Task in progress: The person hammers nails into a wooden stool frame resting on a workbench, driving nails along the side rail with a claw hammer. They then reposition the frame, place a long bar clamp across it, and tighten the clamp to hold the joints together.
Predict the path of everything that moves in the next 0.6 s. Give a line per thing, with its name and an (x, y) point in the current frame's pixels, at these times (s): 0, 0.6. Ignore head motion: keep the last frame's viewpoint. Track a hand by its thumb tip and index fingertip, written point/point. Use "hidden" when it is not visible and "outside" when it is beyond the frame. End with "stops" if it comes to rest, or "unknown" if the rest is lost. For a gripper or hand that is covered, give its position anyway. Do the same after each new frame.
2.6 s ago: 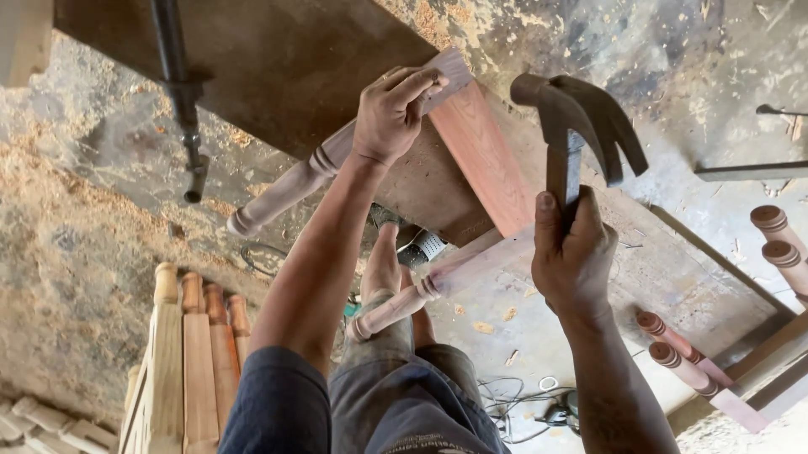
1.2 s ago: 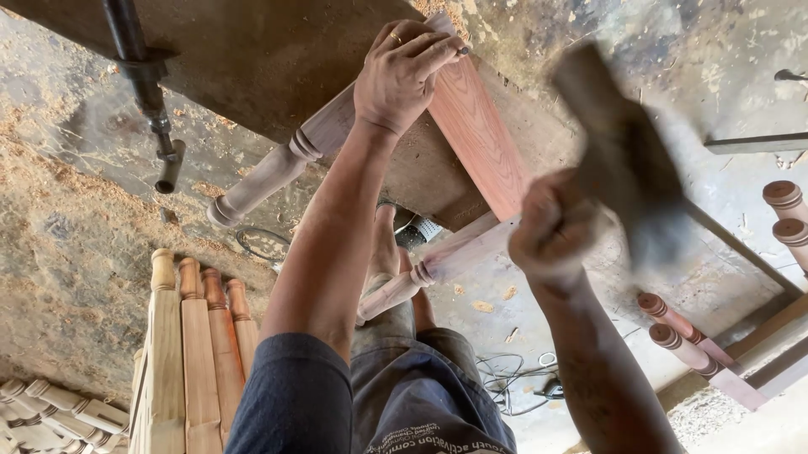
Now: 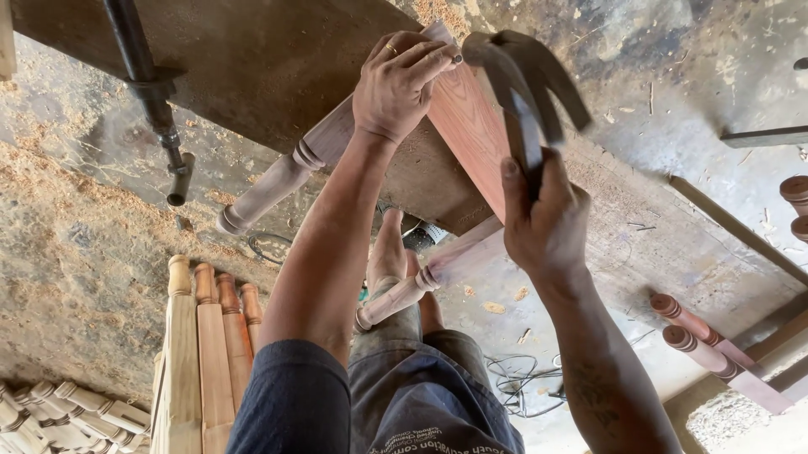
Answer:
claw hammer: (523, 111) (590, 117)
right hand: (511, 165)/(522, 171) (550, 173)/(550, 183)

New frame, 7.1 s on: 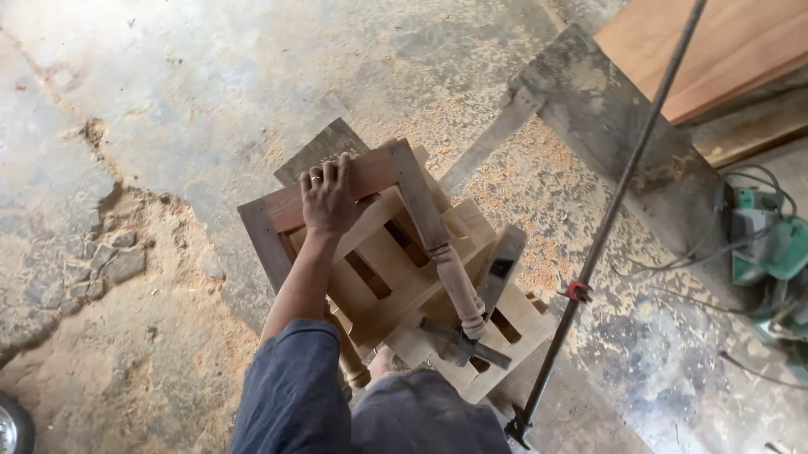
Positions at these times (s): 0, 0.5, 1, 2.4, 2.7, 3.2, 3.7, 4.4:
wooden stool frame with reddish rail and pale legs: (360, 179) (356, 205) (542, 261) stops
left hand: (377, 203)/(342, 154) (449, 220)/(447, 208) (456, 418)/(458, 413) outside outside outside outside outside/(584, 447)

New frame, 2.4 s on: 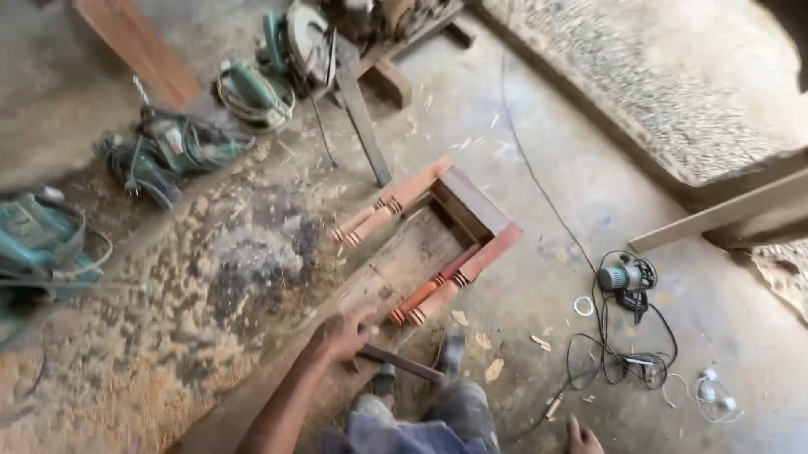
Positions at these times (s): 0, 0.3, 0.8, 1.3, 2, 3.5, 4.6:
claw hammer: (394, 361) (394, 361) (394, 361) (394, 361) (389, 345) (424, 251) (424, 251)
wooden stool frame with grey rail and reddish legs: (473, 203) (473, 203) (502, 201) (346, 251) (209, 405) (171, 417) (193, 405)
left hand: (375, 327)/(373, 305) (408, 261)/(397, 240) (430, 205)/(427, 191) (305, 328)/(271, 314) outside (56, 449)/(84, 418) outside

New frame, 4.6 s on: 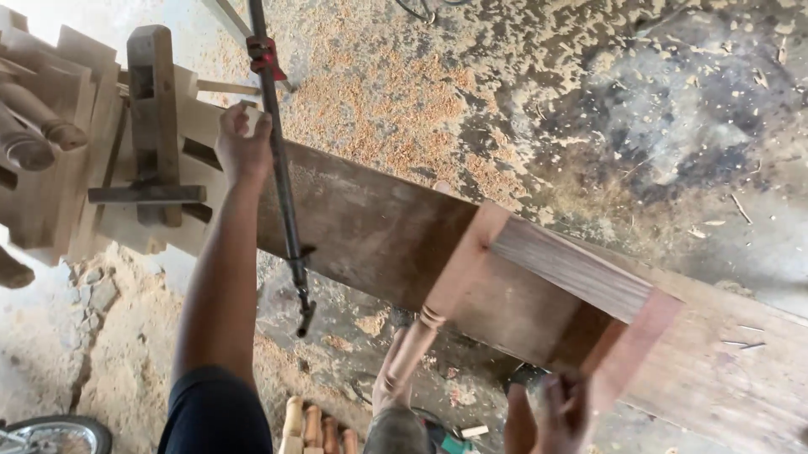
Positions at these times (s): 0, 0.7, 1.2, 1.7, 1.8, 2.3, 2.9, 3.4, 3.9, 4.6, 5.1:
wooden stool frame with grey rail and reddish legs: (568, 269) (568, 269) (568, 269) (568, 269) (568, 269) (568, 269) (568, 269) (568, 269) (568, 269) (568, 269) (585, 279)
long bar clamp with red jaw: (265, 69) (292, 68) (341, 128) (500, 245) (509, 255) (501, 241) (480, 228) (505, 217) (523, 224) (565, 231) (700, 309)
left hand: (269, 114)/(245, 104) (312, 86)/(296, 86) (365, 142)/(356, 143) (573, 276)/(522, 241) (563, 274)/(521, 250) (534, 245)/(500, 221) (508, 227)/(487, 214) (534, 221)/(507, 198) (521, 234)/(493, 235) (702, 387)/(724, 357) (706, 391)/(721, 361)
right hand: (550, 395)/(557, 384) (348, 354)/(348, 339) outside outside outside (803, 442)/(775, 443) outside/(779, 445) outside/(771, 452) outside outside outside

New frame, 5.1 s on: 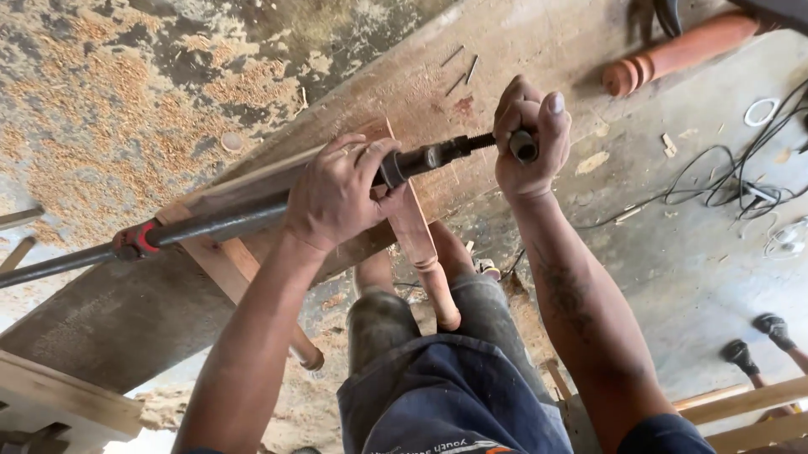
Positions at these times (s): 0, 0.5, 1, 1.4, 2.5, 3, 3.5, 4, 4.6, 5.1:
wooden stool frame with grey rail and reddish legs: (259, 192) (261, 188) (260, 182) (251, 179) (225, 195) stops
long bar clamp with red jaw: (170, 232) (175, 229) (166, 225) (138, 230) (118, 232) (111, 241) (113, 225) (109, 218) (116, 241) (126, 232)
left hand: (407, 180)/(392, 141) (412, 198)/(393, 138) (407, 192)/(381, 146) (403, 182)/(373, 143) (57, 227)/(83, 219) (49, 246)/(64, 231) (51, 245)/(16, 227) (45, 237)/(19, 216) (44, 264)/(23, 237) (59, 247)/(35, 230)
right hand: (563, 100)/(512, 146) (559, 111)/(518, 118) (557, 105)/(509, 117) (560, 71)/(517, 96) (422, 193)/(433, 165) (418, 198)/(425, 167) (444, 212)/(453, 182) (441, 223)/(421, 175) (434, 224)/(402, 173) (456, 245)/(451, 182)

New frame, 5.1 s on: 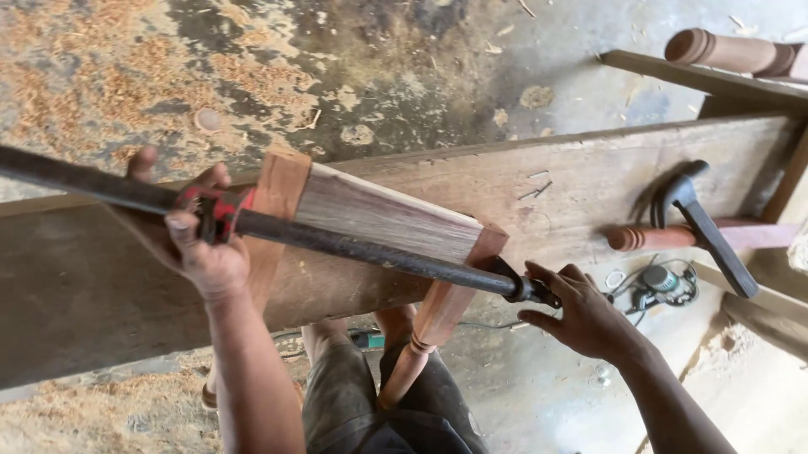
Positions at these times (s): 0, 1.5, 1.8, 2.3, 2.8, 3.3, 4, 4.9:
wooden stool frame with grey rail and reddish legs: (389, 217) (389, 217) (389, 217) (389, 217) (389, 217) (389, 217) (393, 231) (424, 242)
long bar clamp with red jaw: (225, 216) (226, 205) (228, 219) (242, 213) (238, 211) (241, 207) (262, 199) (251, 221)
left hand: (175, 215)/(99, 175) (192, 200)/(108, 168) (193, 213)/(124, 187) (209, 206)/(144, 179) (208, 202)/(141, 169) (216, 196)/(142, 161) (285, 298)/(244, 274) (212, 225)/(219, 193)
right hand: (524, 318)/(524, 264) (560, 268)/(557, 263) (567, 266)/(561, 261) (561, 278)/(559, 270) (572, 301)/(566, 270) (545, 297)/(533, 290) (522, 279)/(517, 282) (553, 283)/(540, 287)

